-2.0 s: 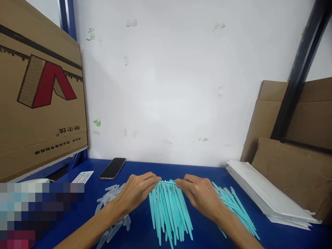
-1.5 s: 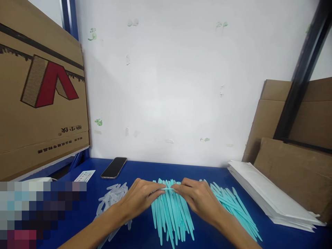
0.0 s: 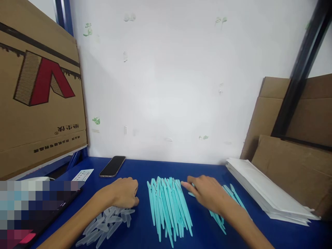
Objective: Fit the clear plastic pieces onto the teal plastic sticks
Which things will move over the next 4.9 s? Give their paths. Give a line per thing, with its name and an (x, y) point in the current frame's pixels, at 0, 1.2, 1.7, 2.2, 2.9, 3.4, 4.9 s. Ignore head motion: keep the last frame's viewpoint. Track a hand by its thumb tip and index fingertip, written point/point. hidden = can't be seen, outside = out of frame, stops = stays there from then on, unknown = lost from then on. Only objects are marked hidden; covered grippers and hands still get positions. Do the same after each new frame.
teal plastic stick: hidden (173, 185) (171, 186) (172, 185) (169, 193) (167, 194) hidden
clear plastic cap: hidden (150, 178) (154, 179) (156, 179) (162, 189) (162, 191) hidden
left hand: (132, 202)/(127, 197) (153, 170)/(149, 175) (157, 169)/(151, 179) (158, 171)/(152, 179) (165, 184)/(161, 210) (165, 184)/(153, 208) (152, 187)/(148, 191)
right hand: (185, 182)/(192, 191) (177, 184)/(178, 190) (175, 186)/(171, 188) (176, 186)/(172, 189) (171, 191)/(174, 205) (168, 193)/(172, 207) (188, 198)/(194, 209)

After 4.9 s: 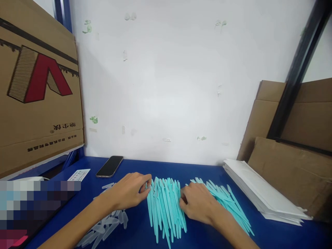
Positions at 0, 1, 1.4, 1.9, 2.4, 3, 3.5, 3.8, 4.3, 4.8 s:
teal plastic stick: (183, 201) (173, 184) (173, 182) (174, 185) (174, 187) (175, 191) (205, 193) hidden hidden hidden
clear plastic cap: (147, 185) (152, 172) (152, 171) (154, 176) (159, 186) (163, 186) (194, 182) hidden hidden hidden
teal plastic stick: hidden hidden hidden hidden hidden hidden (182, 203) (182, 203) (183, 203) (188, 198)
clear plastic cap: hidden hidden hidden hidden hidden hidden (126, 219) (129, 218) (141, 206) (150, 184)
left hand: (150, 188)/(146, 192) (152, 167)/(153, 174) (152, 166)/(153, 174) (157, 172)/(156, 180) (162, 185)/(161, 196) (164, 184)/(165, 183) (123, 224)/(131, 212) (130, 229)/(132, 220) (143, 210)/(140, 207) (156, 187)/(154, 189)
right hand: (186, 199)/(191, 209) (179, 185)/(177, 192) (180, 183)/(176, 189) (179, 184)/(176, 190) (178, 183)/(185, 198) (177, 190)/(178, 195) (201, 191)/(203, 189) (196, 181)/(202, 187) (184, 195)/(189, 205) (189, 190)/(191, 196)

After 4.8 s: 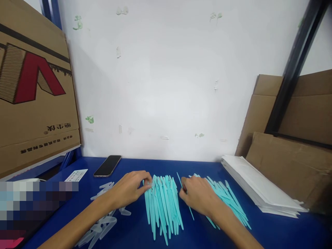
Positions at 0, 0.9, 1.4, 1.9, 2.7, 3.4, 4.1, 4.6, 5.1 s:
teal plastic stick: (185, 195) (174, 178) (172, 180) (172, 180) (171, 186) (167, 193) (200, 188) hidden hidden
clear plastic cap: (147, 183) (153, 177) (156, 180) (155, 179) (157, 186) (155, 190) hidden hidden hidden
clear plastic cap: (126, 212) (126, 212) (126, 212) (126, 212) (126, 212) (126, 212) (125, 212) (128, 213) (140, 180)
left hand: (153, 185)/(151, 187) (156, 175)/(157, 178) (156, 177)/(158, 180) (156, 177)/(159, 178) (159, 183)/(157, 194) (159, 194)/(157, 196) (131, 217)/(129, 217) (128, 218)/(127, 215) (147, 183)/(143, 188)
right hand: (186, 187)/(189, 193) (176, 177)/(174, 178) (175, 181)/(171, 180) (174, 181)/(169, 179) (170, 186)/(165, 185) (170, 187)/(172, 194) (195, 185)/(202, 194) (177, 185)/(187, 196) (179, 195)/(186, 203)

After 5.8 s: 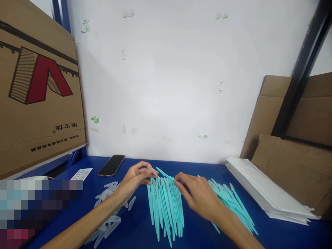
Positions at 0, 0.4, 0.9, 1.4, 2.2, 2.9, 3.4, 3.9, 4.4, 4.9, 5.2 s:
teal plastic stick: (174, 180) (173, 181) (172, 183) (173, 183) (171, 191) (197, 187) hidden hidden hidden hidden hidden
clear plastic cap: (153, 172) (153, 171) (155, 172) (158, 180) (160, 186) (190, 175) hidden hidden hidden hidden hidden
teal plastic stick: hidden hidden hidden hidden hidden hidden hidden (181, 202) (184, 201) (180, 175) (177, 176)
clear plastic cap: hidden hidden hidden hidden hidden (133, 202) (142, 189) (148, 180) (150, 180) (155, 174) (155, 173)
left hand: (153, 168)/(152, 170) (153, 168)/(151, 170) (153, 166)/(150, 170) (162, 180)/(160, 186) (163, 185)/(163, 192) (135, 208)/(132, 200) (141, 189)/(137, 193) (148, 184)/(145, 188) (152, 183)/(150, 187) (157, 175)/(159, 174) (155, 168)/(151, 171)
right hand: (179, 182)/(177, 186) (179, 182)/(177, 187) (179, 183)/(176, 188) (178, 183)/(176, 189) (173, 190)/(174, 193) (195, 182)/(200, 190) (188, 182)/(193, 189) (184, 197)/(190, 209) (181, 188)/(188, 201) (180, 174)/(181, 185) (179, 178)/(177, 184)

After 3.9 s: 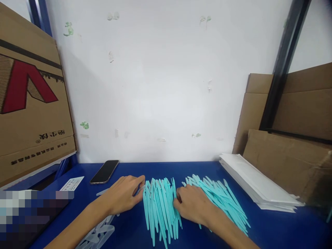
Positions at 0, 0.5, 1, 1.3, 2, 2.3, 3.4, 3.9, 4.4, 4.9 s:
teal plastic stick: (177, 204) (179, 202) (174, 176) (170, 179) (168, 180) (169, 181) (169, 182) (168, 184) (168, 187) (168, 188)
clear plastic cap: (142, 185) (144, 185) (148, 178) (149, 177) (149, 175) (150, 176) (151, 180) (154, 183) (156, 186) (155, 188)
left hand: (142, 189)/(139, 193) (146, 187)/(144, 191) (150, 179)/(152, 178) (148, 172)/(145, 175) (148, 172)/(146, 178) (149, 173)/(146, 178) (152, 177)/(149, 180) (154, 181)/(155, 181) (156, 186)/(162, 188) (158, 190)/(161, 189)
right hand: (179, 198)/(186, 210) (176, 190)/(183, 203) (174, 176)/(175, 186) (173, 180)/(171, 187) (171, 181)/(167, 180) (172, 180)/(168, 181) (172, 181)/(168, 183) (170, 184)/(168, 187) (168, 186)/(164, 193) (170, 186)/(170, 191)

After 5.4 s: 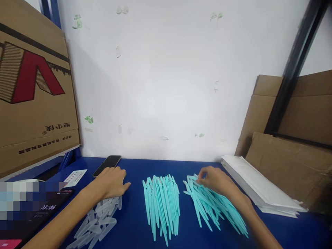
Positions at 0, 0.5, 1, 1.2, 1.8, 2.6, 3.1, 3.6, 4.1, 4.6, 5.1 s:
teal plastic stick: hidden hidden (177, 194) (177, 194) (177, 179) (169, 175) (174, 171) (172, 172) (171, 176) (171, 180) (171, 187)
clear plastic cap: hidden hidden hidden hidden (153, 177) (149, 168) (152, 171) (152, 170) (152, 174) (156, 179) (158, 181)
left hand: (130, 181)/(121, 185) (126, 186)/(123, 188) (129, 185)/(126, 186) (133, 179)/(131, 180) (153, 181)/(155, 179) (150, 169)/(153, 166) (151, 171)/(156, 170) (150, 169)/(155, 168) (154, 173)/(156, 169) (156, 179)/(158, 186) (156, 177)/(159, 181)
right hand: (198, 179)/(201, 181) (193, 172)/(199, 181) (178, 190)/(183, 199) (179, 192)/(183, 199) (180, 180)/(183, 189) (178, 178)/(169, 173) (182, 173)/(175, 171) (180, 173)/(174, 172) (179, 176)/(173, 178) (175, 179)/(169, 184) (171, 187)/(167, 187)

